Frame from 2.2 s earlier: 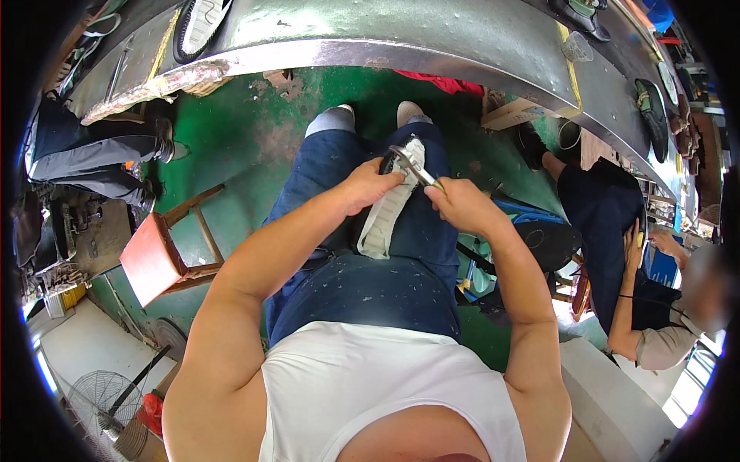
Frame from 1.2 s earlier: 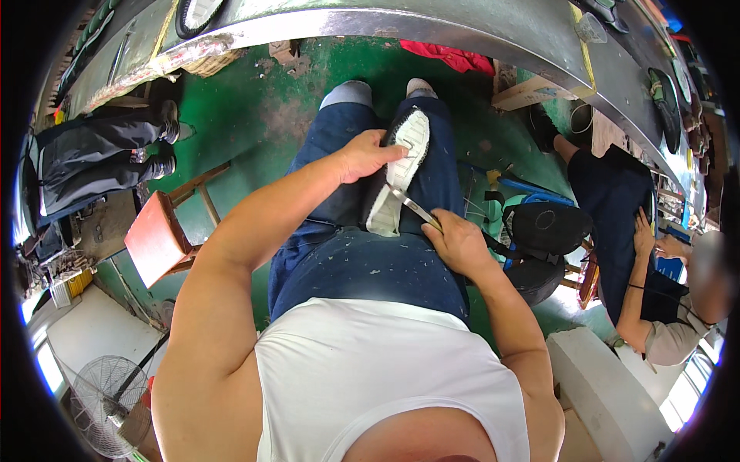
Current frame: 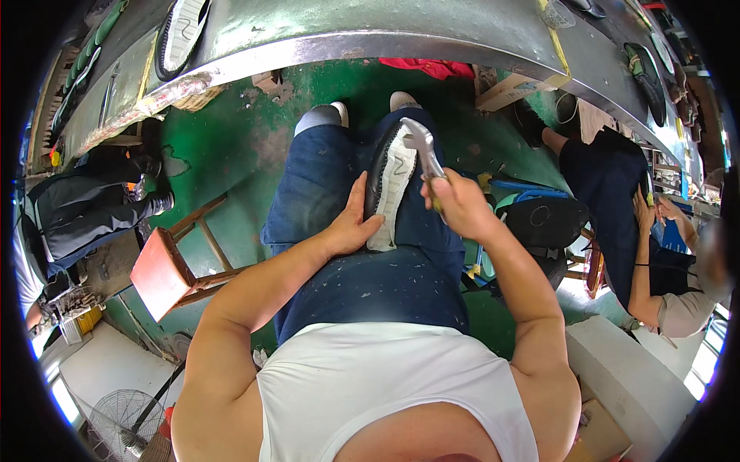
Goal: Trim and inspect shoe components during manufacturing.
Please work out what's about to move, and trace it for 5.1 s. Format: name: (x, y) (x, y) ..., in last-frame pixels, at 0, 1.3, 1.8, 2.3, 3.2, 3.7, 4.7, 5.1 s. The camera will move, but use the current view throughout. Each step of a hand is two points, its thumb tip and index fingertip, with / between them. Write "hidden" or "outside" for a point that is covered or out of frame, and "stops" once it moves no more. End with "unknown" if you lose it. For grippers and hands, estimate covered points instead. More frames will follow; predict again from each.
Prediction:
metal lasting pliers: (429, 164) (444, 164) (439, 170) (418, 181) (349, 131) (390, 99) (386, 224) (391, 228)
black shoe on green last: (391, 185) outside outside outside outside hidden hidden hidden
black shoe on green last: (183, 33) (183, 33) (191, 80) (361, 188) (374, 186) (373, 184) (360, 164) (401, 198)
left hand: (377, 217)/(360, 172) outside outside (347, 154)/(344, 117) (340, 176)/(362, 120) (360, 154)/(358, 116) (327, 135)/(327, 101) (391, 235)/(374, 158)
right hand: (430, 185)/(427, 200) (452, 176)/(433, 192) (449, 177)/(429, 192) (420, 211)/(419, 205) (384, 156)/(370, 123) (396, 137)/(404, 132) (408, 232)/(404, 202) (406, 189)/(386, 193)

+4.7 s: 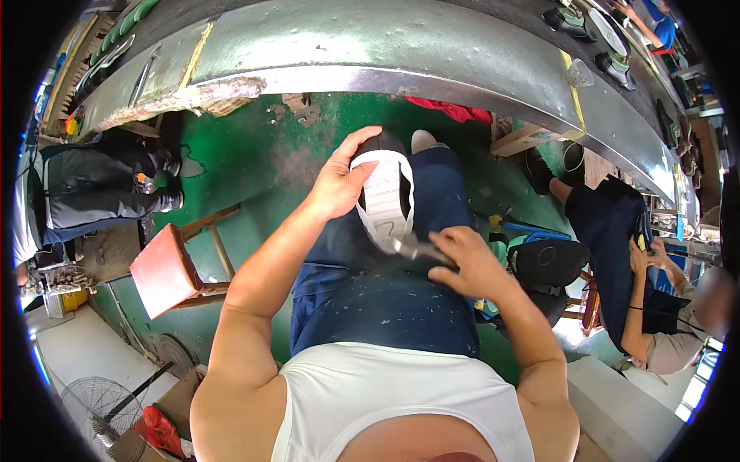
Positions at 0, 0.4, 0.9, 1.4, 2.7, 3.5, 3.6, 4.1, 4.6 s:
metal lasting pliers: (423, 251) (428, 255) (433, 260) (438, 265) (438, 265) (460, 263) (458, 254) (430, 241) (426, 238)
black shoe on green last: (384, 194) (424, 235) (419, 242) (431, 207) (422, 169) (405, 217) (404, 219) (419, 225) (415, 221)
left hand: (375, 162)/(381, 131) (423, 262)/(416, 190) (400, 206)/(401, 183) (439, 237)/(429, 175) (421, 198)/(409, 141) (403, 189)/(390, 193) (394, 192)/(391, 199) (390, 252)/(412, 204) (389, 199)/(396, 203)
right hand: (437, 261)/(437, 234) (434, 222)/(415, 224) (436, 230)/(417, 238) (449, 204)/(438, 218) (438, 150)/(428, 137) (466, 290)/(461, 277) (461, 281)/(454, 274) (447, 260)/(446, 229) (444, 262)/(443, 235)

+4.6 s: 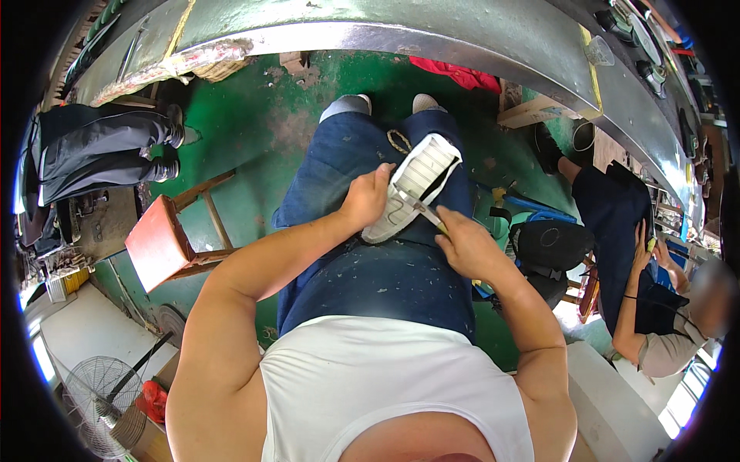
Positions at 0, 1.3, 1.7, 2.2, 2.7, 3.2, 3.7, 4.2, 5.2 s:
metal lasting pliers: (421, 209) (426, 197) (483, 206) (445, 202) (448, 199) (451, 193) (446, 180) (440, 191) (432, 216)
black shoe on green last: (412, 188) (417, 189) (417, 162) (416, 187) (416, 185) (418, 188) (416, 187) (416, 182) (411, 185)
left hand: (384, 164)/(392, 168) (388, 223)/(390, 170) (426, 165)/(418, 76) (398, 189)/(413, 154) (407, 166)/(400, 167) (407, 169)/(398, 171) (406, 146)/(417, 151) (425, 155)/(422, 147) (428, 161)/(419, 155)
right hand: (440, 235)/(440, 205) (435, 217)/(439, 216) (465, 224)/(461, 215) (445, 228)/(447, 221) (449, 226)/(450, 222) (455, 222)/(459, 219) (452, 203)/(462, 204) (431, 211)/(428, 217) (444, 239)/(454, 230)

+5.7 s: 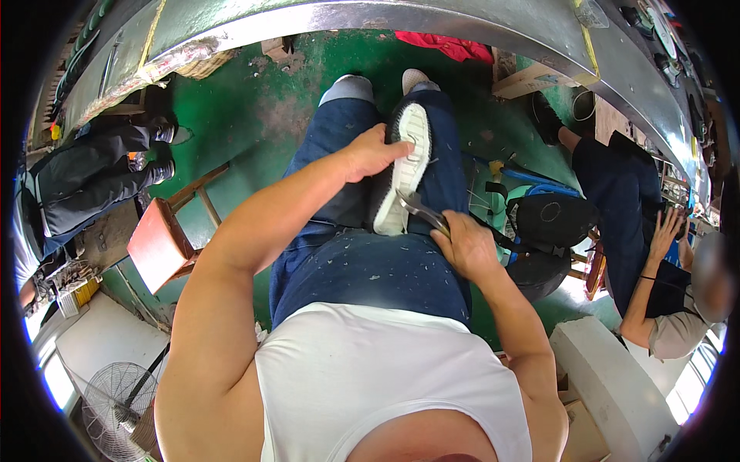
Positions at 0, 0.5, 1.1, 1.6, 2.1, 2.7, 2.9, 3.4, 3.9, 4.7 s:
metal lasting pliers: (424, 213) (421, 230) (428, 140) (453, 173) (419, 207) stops
black shoe on green last: (402, 167) (410, 164) (409, 164) (397, 89) (395, 24) (389, 19) (387, 14) (395, 38) (402, 16) outside
left hand: (413, 145)/(402, 135) (406, 171)/(386, 128) (397, 196)/(378, 140) (350, 91)/(399, 73) (341, 5)/(416, 7) (334, 3)/outside outside (343, 49)/(396, 59) (348, 5)/(413, 27) outside
right hand: (432, 231)/(445, 219) (435, 247)/(450, 237) (442, 157)/(442, 174) (454, 185)/(447, 197) (434, 217)/(444, 196) (388, 48)/outside outside (434, 72)/(434, 76) outside outside

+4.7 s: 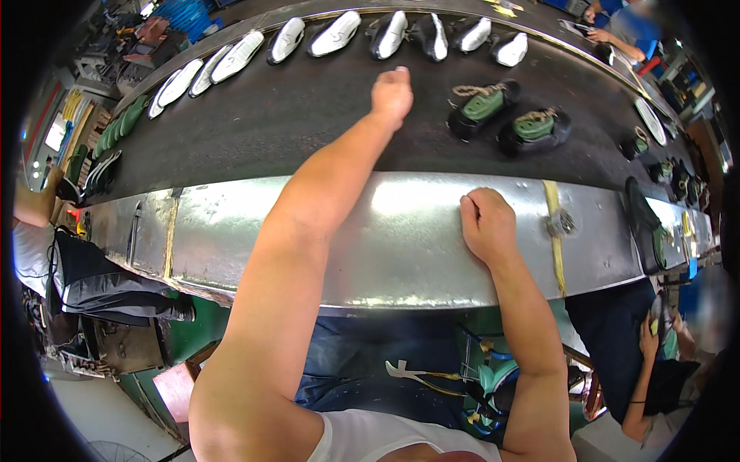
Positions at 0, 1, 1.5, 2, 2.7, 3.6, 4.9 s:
metal lasting pliers: (419, 375) (419, 375) (419, 375) (412, 382) (404, 325) (417, 354) (427, 364)
black shoe with white insole: (334, 33) (321, 46) (242, 219) (255, 231) (354, 413) (370, 410) (380, 406)
black shoe with white insole: (286, 40) (291, 40) (193, 209) (203, 306) stops
left hand: (403, 66)/(398, 75) (313, 57)/(293, 65) (209, 255)/(198, 244) (288, 193)/(276, 167) (349, 384)/(353, 347) (372, 370)/(379, 343) (381, 405)/(368, 365)
right hand: (464, 200)/(469, 204) (464, 213)/(465, 214) (439, 238)/(445, 240) (419, 420)/(425, 401) (380, 396)/(388, 371) (402, 420)/(397, 403) (390, 411)/(409, 382)

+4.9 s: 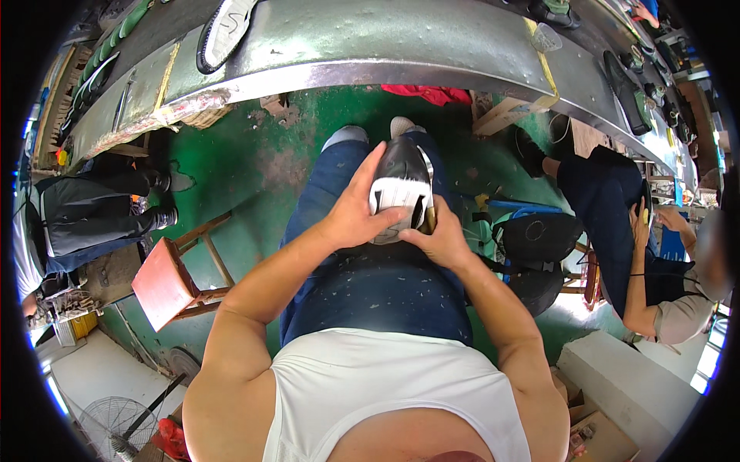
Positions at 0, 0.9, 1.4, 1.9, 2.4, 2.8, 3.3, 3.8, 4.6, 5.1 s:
metal lasting pliers: (430, 217) (416, 231) (399, 230) (423, 210) (427, 189) (418, 194) (448, 215) (418, 211) (424, 215) (419, 176)
black shoe with white insole: (401, 192) (403, 204) (398, 199) (407, 197) (404, 201) (399, 206) (386, 184) (399, 207) stops
left hand: (398, 206)/(384, 153) (382, 240)/(374, 192) (367, 193)/(372, 190) (389, 209)/(392, 183) (399, 217)/(414, 186) (384, 225)/(370, 192) (384, 195)/(400, 130) (378, 180)/(395, 185) (395, 195)/(399, 167) (395, 197)/(377, 169)
right hand: (404, 230)/(423, 197) (440, 250)/(434, 222) (421, 251)/(418, 228) (437, 228)/(437, 212) (431, 204)/(438, 202) (424, 215)/(430, 215) (440, 242)/(443, 227) (436, 237)/(438, 208) (431, 233)/(420, 239) (427, 198)/(430, 207)

